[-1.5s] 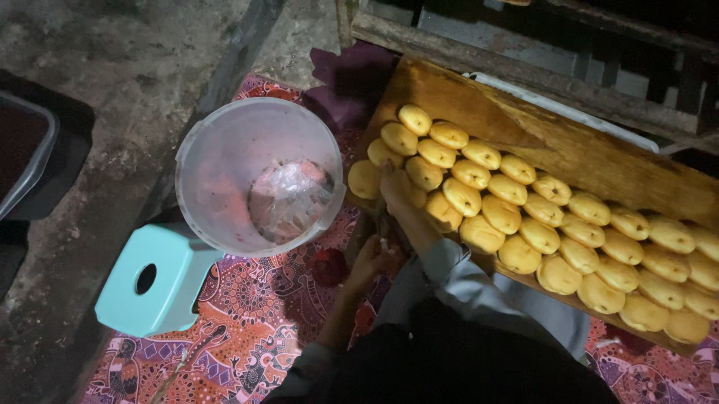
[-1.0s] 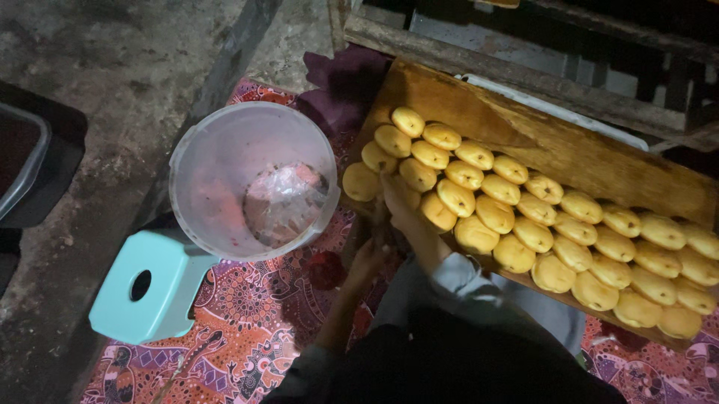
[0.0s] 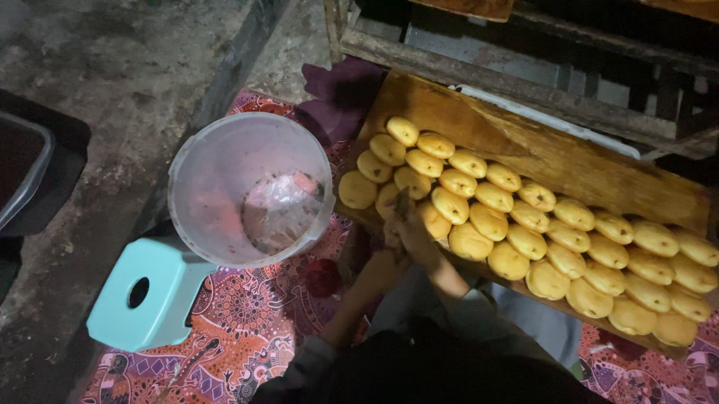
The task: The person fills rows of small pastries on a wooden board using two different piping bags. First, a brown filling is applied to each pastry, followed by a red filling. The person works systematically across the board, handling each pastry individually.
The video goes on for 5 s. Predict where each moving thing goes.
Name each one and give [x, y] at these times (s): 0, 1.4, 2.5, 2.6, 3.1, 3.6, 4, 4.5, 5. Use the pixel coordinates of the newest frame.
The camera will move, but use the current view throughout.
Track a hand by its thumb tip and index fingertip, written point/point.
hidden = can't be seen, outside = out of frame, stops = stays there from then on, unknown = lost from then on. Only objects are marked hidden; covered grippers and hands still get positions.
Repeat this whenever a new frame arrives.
nearly empty brown piping bag: [402, 208] [505, 187] [508, 202] [520, 207] [530, 195] [488, 204] [437, 208] [410, 196] [409, 195]
left hand: [407, 261]/[400, 258] [491, 202]/[483, 205] [504, 221]/[498, 242] [508, 231]/[500, 252] [500, 278]/[492, 276] [475, 290]/[470, 299] [453, 281]/[453, 284] [428, 258]/[430, 257] [420, 250]/[421, 257]
right hand: [389, 213]/[389, 211] [494, 200]/[474, 184] [525, 207]/[513, 217] [537, 208]/[529, 221] [529, 200]/[526, 205] [468, 213]/[481, 185] [418, 204]/[419, 191] [388, 177]/[391, 179] [388, 169]/[396, 168]

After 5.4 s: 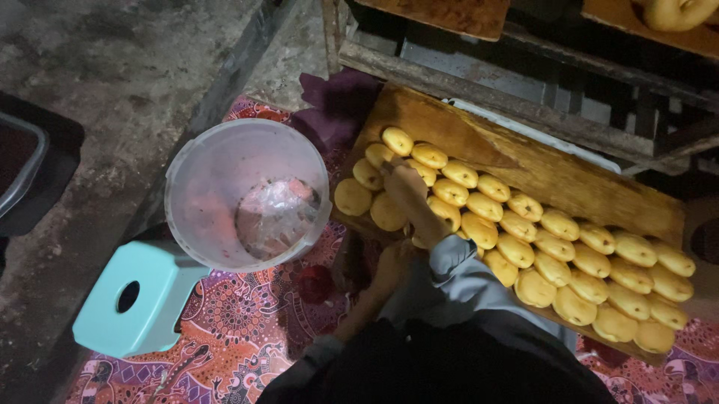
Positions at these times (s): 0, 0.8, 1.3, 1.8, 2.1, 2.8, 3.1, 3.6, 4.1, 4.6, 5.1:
nearly empty brown piping bag: [402, 196] [405, 198] [418, 200] [427, 177] [426, 169] [414, 163] [417, 164] [419, 169] [423, 172] [432, 198] [375, 272]
left hand: [410, 246]/[412, 249] [410, 240]/[413, 248] [421, 252]/[426, 259] [422, 246]/[428, 246] [409, 259]/[405, 255] [292, 306]/[290, 303] [293, 305]/[291, 301] [295, 305]/[293, 299] [299, 305]/[292, 292] [298, 308]/[287, 293] [367, 310]/[369, 289]
right hand: [382, 170]/[395, 169] [390, 174]/[395, 173] [400, 174]/[402, 171] [414, 165]/[413, 160] [410, 157]/[408, 153] [397, 145]/[404, 151] [402, 148]/[412, 157] [404, 150]/[412, 161] [408, 160]/[415, 159] [428, 203]/[424, 198] [397, 293]/[385, 285]

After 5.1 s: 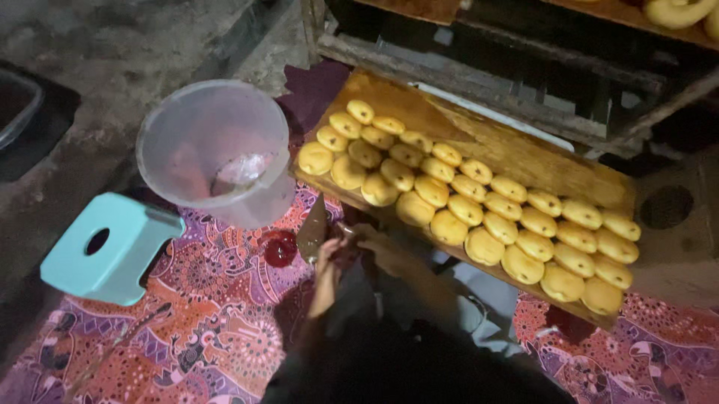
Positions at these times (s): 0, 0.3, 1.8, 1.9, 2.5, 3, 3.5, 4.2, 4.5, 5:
nearly empty brown piping bag: [348, 235] [355, 259] [342, 279] stops
red piping bag: [279, 248] [279, 248] [291, 245] [293, 246] [442, 287] [565, 350] [571, 349] [576, 360] [573, 360] [567, 358]
left hand: [331, 259]/[336, 243] [355, 271]/[359, 260] [300, 246]/[275, 246] [297, 246]/[284, 242] [436, 280]/[432, 260] [563, 349]/[563, 343] [558, 370]/[559, 365] [564, 392]/[569, 381] [566, 390]/[572, 374] [561, 378]/[566, 366]
right hand: [361, 246]/[351, 238] [367, 267]/[359, 249] [414, 278]/[406, 276] [414, 279]/[407, 277] [455, 276]/[450, 256] [590, 328]/[583, 320] [579, 336]/[593, 321] [584, 331]/[586, 322] [584, 328]/[584, 324] [590, 315]/[590, 314]

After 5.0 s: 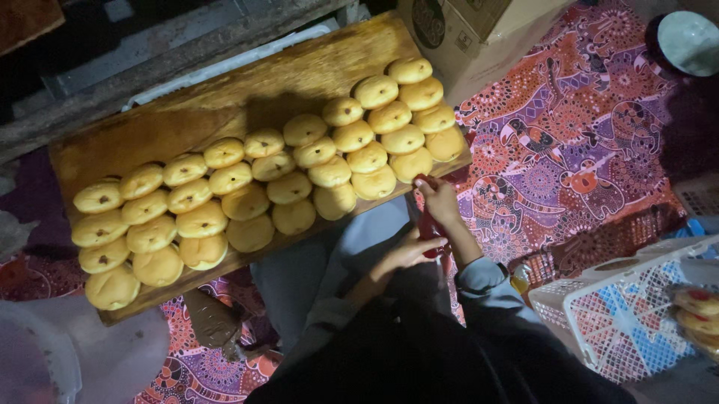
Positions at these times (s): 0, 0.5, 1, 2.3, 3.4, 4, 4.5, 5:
red piping bag: [431, 227] [433, 226] [436, 213] [430, 194] [430, 159] [432, 159] [433, 165] [431, 147]
left hand: [442, 242]/[441, 226] [444, 242]/[445, 233] [450, 230]/[452, 221] [442, 203]/[440, 192] [443, 173]/[452, 173] [434, 164]/[441, 159] [442, 163]/[438, 154] [444, 164]/[450, 161]
right hand: [418, 182]/[420, 177] [423, 193]/[420, 186] [415, 186]/[419, 170] [397, 161]/[402, 154] [385, 127]/[387, 115] [391, 113]/[398, 125] [427, 122]/[415, 120] [393, 115]/[391, 105]

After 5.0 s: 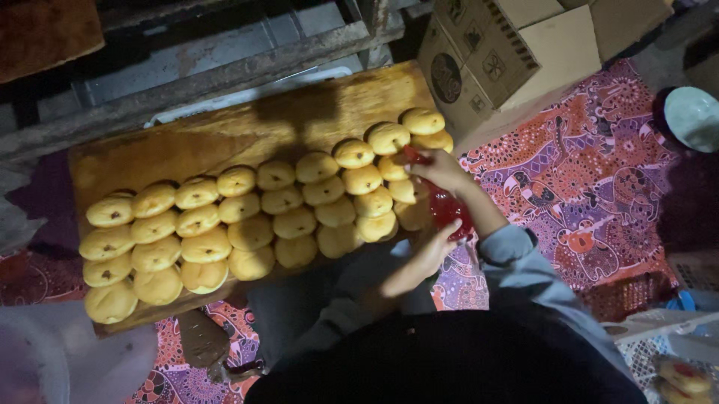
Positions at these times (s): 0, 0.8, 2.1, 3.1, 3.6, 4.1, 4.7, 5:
red piping bag: [444, 204] [431, 190] [369, 304] [368, 303] [369, 307] [371, 289] [382, 268] [378, 263]
left hand: [455, 223]/[461, 220] [445, 207]/[449, 205] [390, 312]/[393, 320] [383, 310]/[386, 307] [382, 306]/[385, 302] [383, 293]/[375, 274] [405, 295]/[404, 279] [401, 290]/[399, 270]
right hand: [409, 169]/[408, 158] [396, 155]/[399, 152] [352, 280]/[352, 275] [343, 265]/[348, 273] [346, 254]/[349, 266] [359, 286]/[360, 268] [352, 245]/[353, 234] [350, 236]/[350, 227]

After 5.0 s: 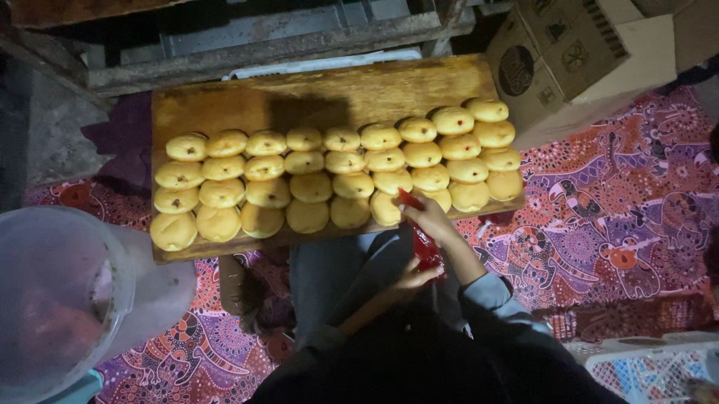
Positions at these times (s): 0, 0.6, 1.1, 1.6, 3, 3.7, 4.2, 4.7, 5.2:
red piping bag: [422, 239] [414, 242] [412, 239] [427, 218] [433, 187] [437, 171] [420, 174] [426, 176] [446, 186]
left hand: [440, 269]/[439, 251] [431, 258]/[432, 256] [417, 247]/[406, 233] [438, 261]/[429, 235] [364, 267]/[375, 252] [359, 252]/[377, 248] [356, 252]/[376, 247] [358, 252]/[376, 247] [376, 259]/[389, 251]
right hand: [402, 207]/[401, 200] [399, 188]/[399, 199] [413, 219]/[407, 208] [410, 203]/[408, 186] [396, 175]/[410, 174] [400, 160]/[397, 149] [385, 154]/[392, 145] [389, 155]/[403, 152] [433, 156]/[435, 167]

